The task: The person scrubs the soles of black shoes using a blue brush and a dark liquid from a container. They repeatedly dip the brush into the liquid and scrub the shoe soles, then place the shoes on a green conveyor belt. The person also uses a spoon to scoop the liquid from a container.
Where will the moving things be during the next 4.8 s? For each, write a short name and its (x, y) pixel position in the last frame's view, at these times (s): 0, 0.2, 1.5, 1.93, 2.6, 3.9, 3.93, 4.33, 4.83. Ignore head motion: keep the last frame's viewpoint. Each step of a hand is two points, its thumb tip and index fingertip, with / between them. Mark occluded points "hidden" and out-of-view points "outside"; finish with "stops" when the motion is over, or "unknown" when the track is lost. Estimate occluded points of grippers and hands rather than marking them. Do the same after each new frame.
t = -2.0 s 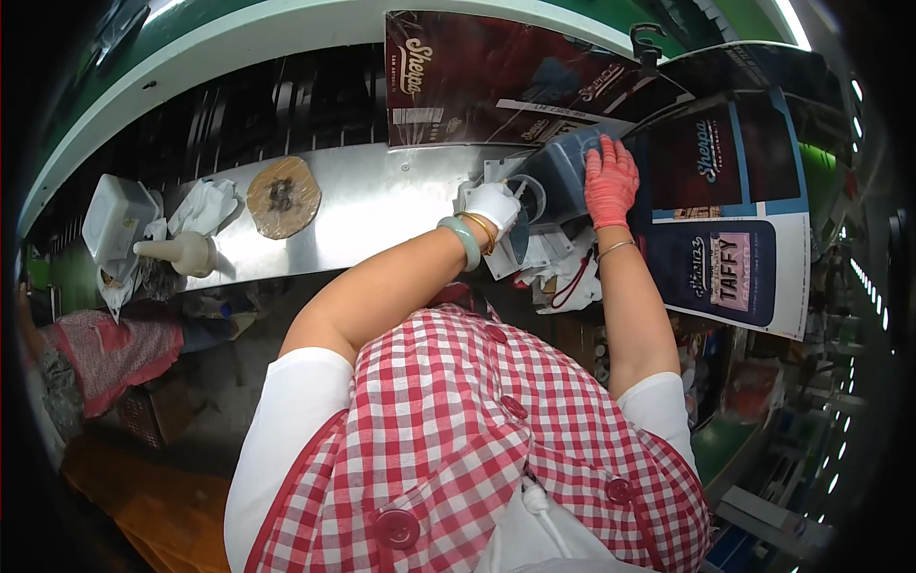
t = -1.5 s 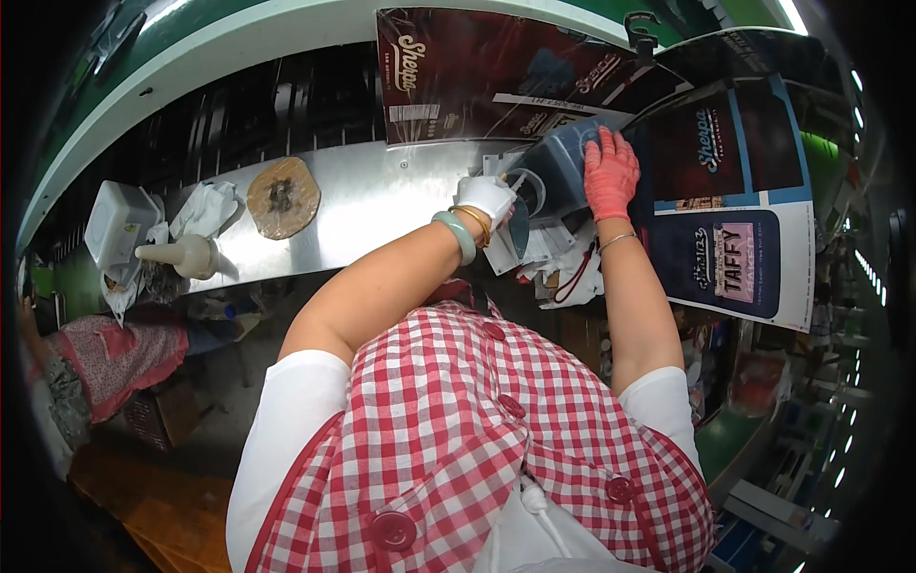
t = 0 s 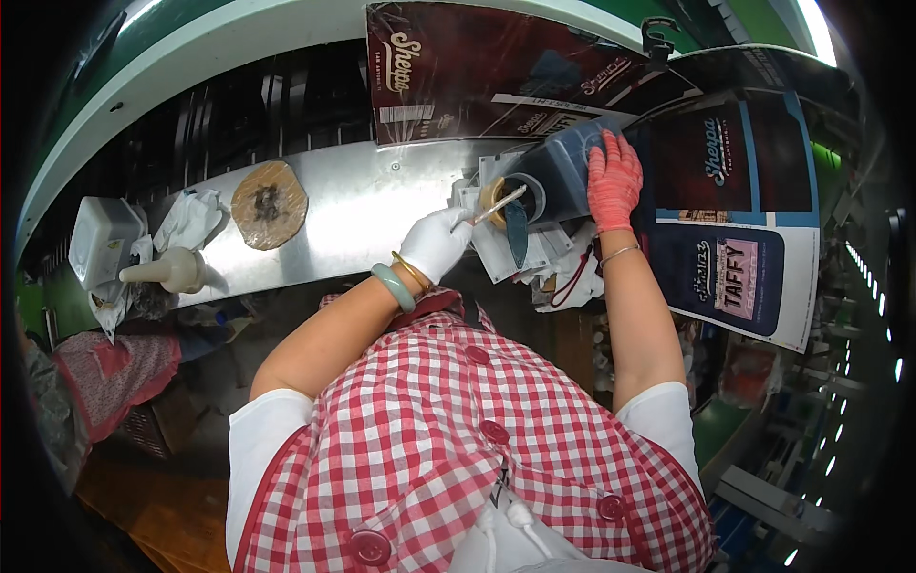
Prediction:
thin pale stick: (497, 205) (490, 207) (401, 242) (375, 228) (271, 210) (228, 247) stops
blue brush: (517, 233) (517, 233) (531, 193) (531, 189) (527, 192) (529, 190) (530, 190) (523, 189) (511, 186)
left hand: (468, 223)/(470, 216) (460, 226)/(462, 220) (375, 265)/(377, 257) (354, 257)/(359, 243) (273, 240)/(276, 219) (276, 241)/(270, 219) (276, 243)/(270, 221) (294, 254)/(282, 229) (334, 237)/(331, 212)

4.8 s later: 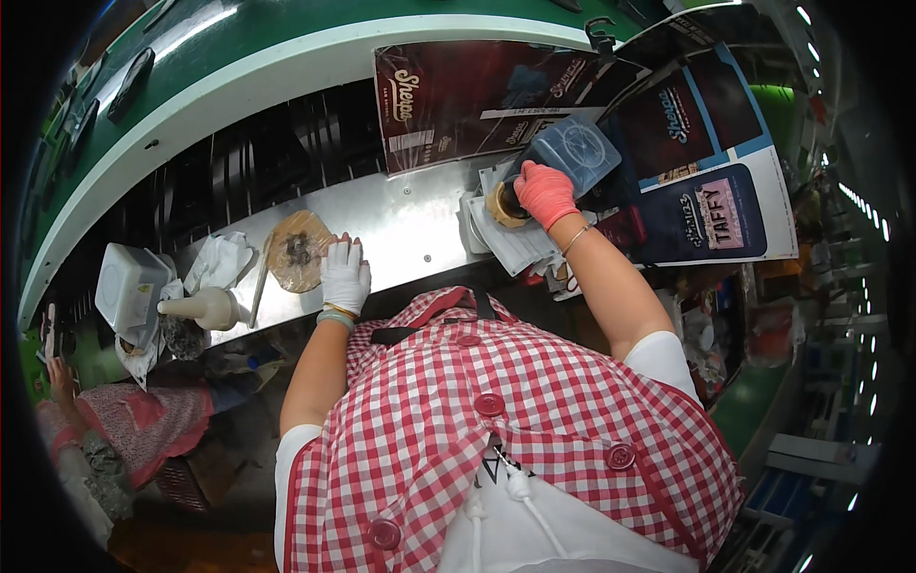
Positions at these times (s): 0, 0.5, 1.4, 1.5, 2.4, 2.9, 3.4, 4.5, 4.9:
blue brush: (511, 192) (524, 189) (523, 193) (524, 191) (523, 193) (524, 185) (528, 194) (531, 205) (517, 207)
black shoe sole: (130, 82) (130, 82) (130, 82) (130, 82) (130, 82) (136, 68) (173, 43) (402, 238) (409, 231)
left hand: (361, 263)/(356, 240) (367, 265)/(359, 244) (362, 266)/(356, 246) (364, 265)/(358, 244) (204, 109)/(186, 87) (132, 87)/(115, 88) (142, 96)/(152, 80) (378, 255)/(393, 231) (366, 237)/(403, 231)
right hand: (521, 175)/(529, 176) (533, 169)/(535, 168) (540, 188)/(541, 183) (537, 190)/(537, 185) (537, 189)/(539, 184) (533, 180)/(536, 176) (535, 194)/(535, 189) (544, 197)/(538, 196) (554, 194)/(539, 196)

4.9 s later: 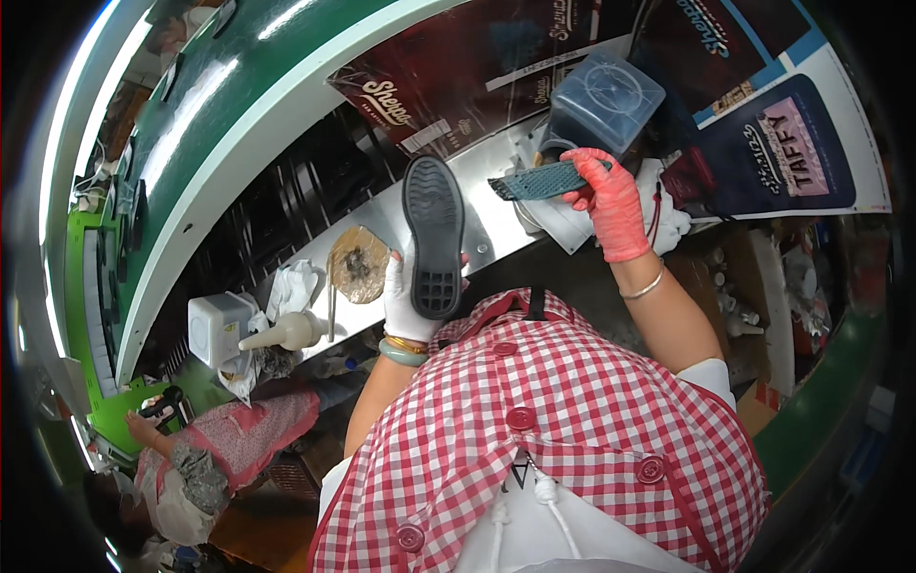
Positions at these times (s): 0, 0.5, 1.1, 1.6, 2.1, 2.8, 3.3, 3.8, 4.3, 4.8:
blue brush: (544, 182) (487, 197) (489, 197) (496, 216) (496, 242) (502, 260) (490, 270) (476, 276) (502, 273) (540, 250)
black shoe sole: (434, 236) (448, 215) (449, 187) (452, 182) (461, 190) (507, 229) (514, 270) (520, 281) (516, 286) (500, 264)
left hand: (391, 253)/(433, 233) (377, 239)/(447, 210) (382, 214)/(453, 184) (390, 205)/(449, 170) (393, 210)/(462, 177) (430, 202)/(513, 211) (457, 207)/(532, 247) (459, 207)/(520, 247) (452, 206)/(517, 261) (449, 215)/(498, 251)
right hand: (582, 157)/(568, 162) (518, 168)/(505, 169) (519, 168)/(506, 170) (525, 187)/(510, 190) (526, 208)/(510, 211) (516, 214)/(508, 229) (492, 224)/(490, 237) (476, 238)/(474, 255) (513, 234)/(508, 249) (561, 224)/(551, 231)

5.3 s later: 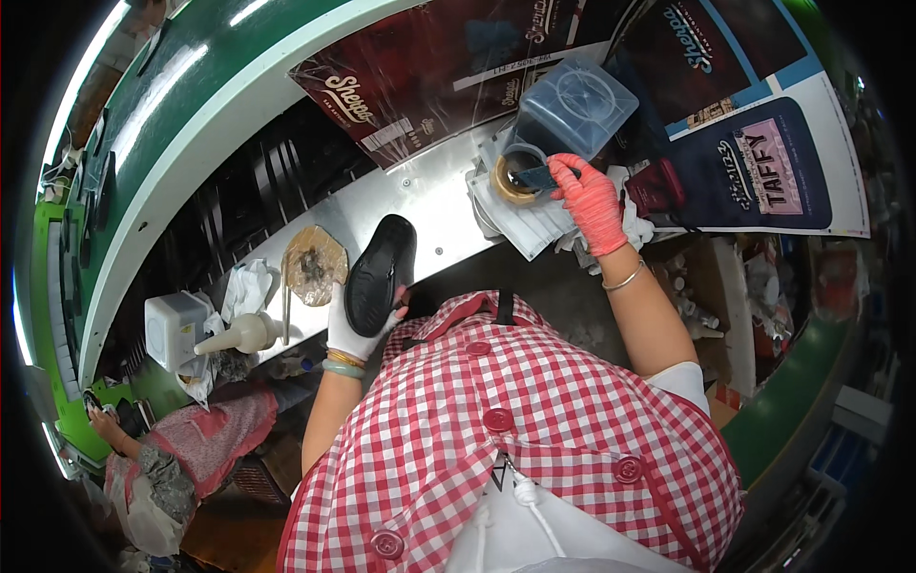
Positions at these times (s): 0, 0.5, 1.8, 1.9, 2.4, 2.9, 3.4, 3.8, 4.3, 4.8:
blue brush: (537, 176) (526, 185) (454, 221) (455, 225) (448, 242) (450, 255) (443, 271) (427, 274) (400, 276) (402, 269)
black shoe sole: (379, 275) (393, 252) (427, 210) (426, 209) (421, 204) (422, 202) (431, 211) (433, 254) (421, 275) (427, 278)
left hand: (335, 279)/(377, 268) (357, 269)/(401, 257) (384, 244)/(436, 217) (384, 241)/(433, 216) (372, 230)/(429, 209) (370, 221)/(426, 203) (371, 225)/(433, 208) (387, 224)/(444, 230) (402, 231)/(447, 250) (398, 240)/(436, 257)
right hand: (555, 164)/(551, 162) (564, 162)/(550, 166) (493, 197)/(474, 199) (492, 198)/(473, 202) (481, 211)/(463, 218) (480, 225)/(462, 228) (467, 240)/(452, 242) (438, 233)/(430, 246) (399, 239)/(402, 252) (404, 233)/(405, 248)

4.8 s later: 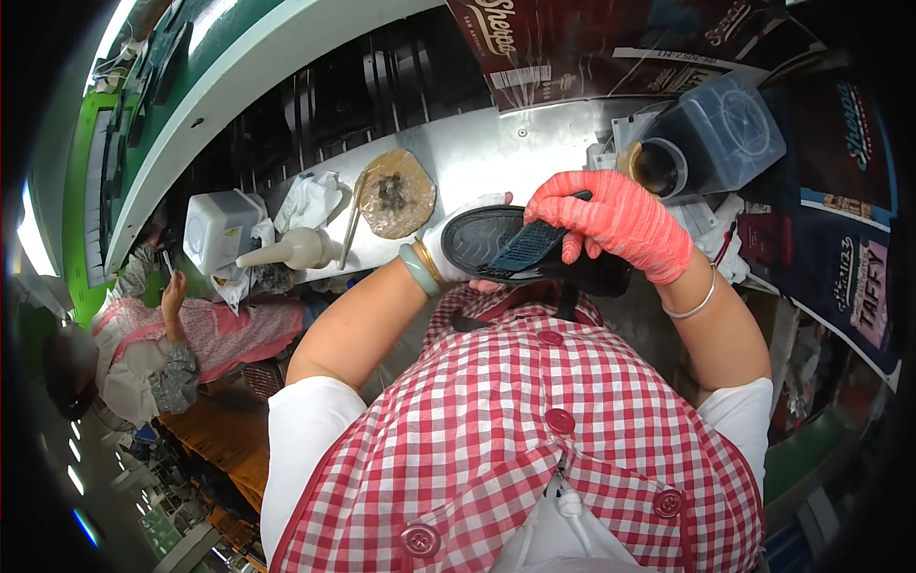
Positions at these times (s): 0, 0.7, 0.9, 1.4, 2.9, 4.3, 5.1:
blue brush: (528, 246) (554, 239) (568, 243) (536, 229) (665, 147) (671, 169) (672, 178)
black shoe sole: (530, 249) (525, 250) (522, 248) (533, 245) (344, 292) outside outside
black shoe sole: (172, 62) (172, 62) (172, 62) (172, 62) (172, 62) (195, 21) (446, 150)
left hand: (510, 197)/(544, 228) (495, 186)/(522, 225) (496, 191)/(523, 233) (504, 187)/(542, 225) (356, 228)/(274, 337) (212, 40)/(186, 53) (406, 224)/(426, 169)
right hand: (546, 208)/(535, 221) (565, 208)/(558, 219) (584, 214)/(575, 222) (583, 249)/(570, 223) (724, 143)/(705, 136) (719, 178)/(708, 174) (703, 177)/(697, 172)

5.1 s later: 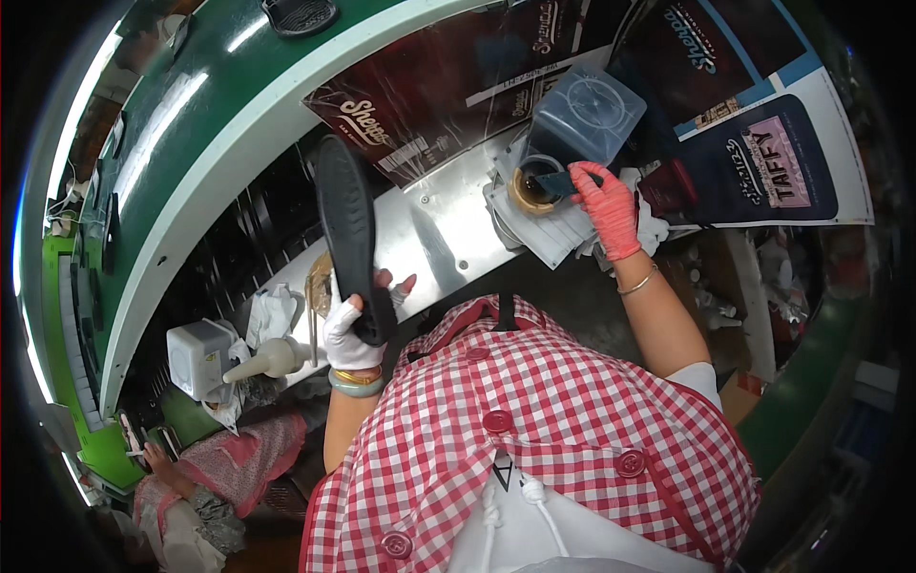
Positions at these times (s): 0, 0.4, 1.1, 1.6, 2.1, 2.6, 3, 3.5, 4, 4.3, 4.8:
blue brush: (552, 183) (555, 186) (477, 229) (465, 241) (466, 264) (469, 277) (471, 279) (464, 284) (460, 289) (483, 285) (534, 234)
black shoe sole: (352, 236) (416, 247) (423, 244) (428, 234) (430, 222) (445, 225) (468, 240) (483, 280) (493, 291) (494, 296) (457, 266)
left hand: (346, 301)/(349, 255) (393, 275)/(421, 257) (367, 263)/(425, 240) (365, 260)/(425, 227) (371, 246)/(425, 209) (381, 241)/(437, 212) (393, 233)/(465, 226) (421, 227)/(495, 248) (453, 236)/(496, 255) (439, 228)/(502, 270) (414, 250)/(456, 256)
right hand: (576, 169)/(573, 168) (570, 173)/(567, 173) (514, 193)/(498, 196) (492, 209)/(478, 211) (489, 234)/(478, 237) (489, 246)/(477, 250) (482, 240)/(476, 249) (460, 249)/(461, 256) (454, 258)/(456, 266) (485, 250)/(485, 261) (559, 203)/(548, 212)

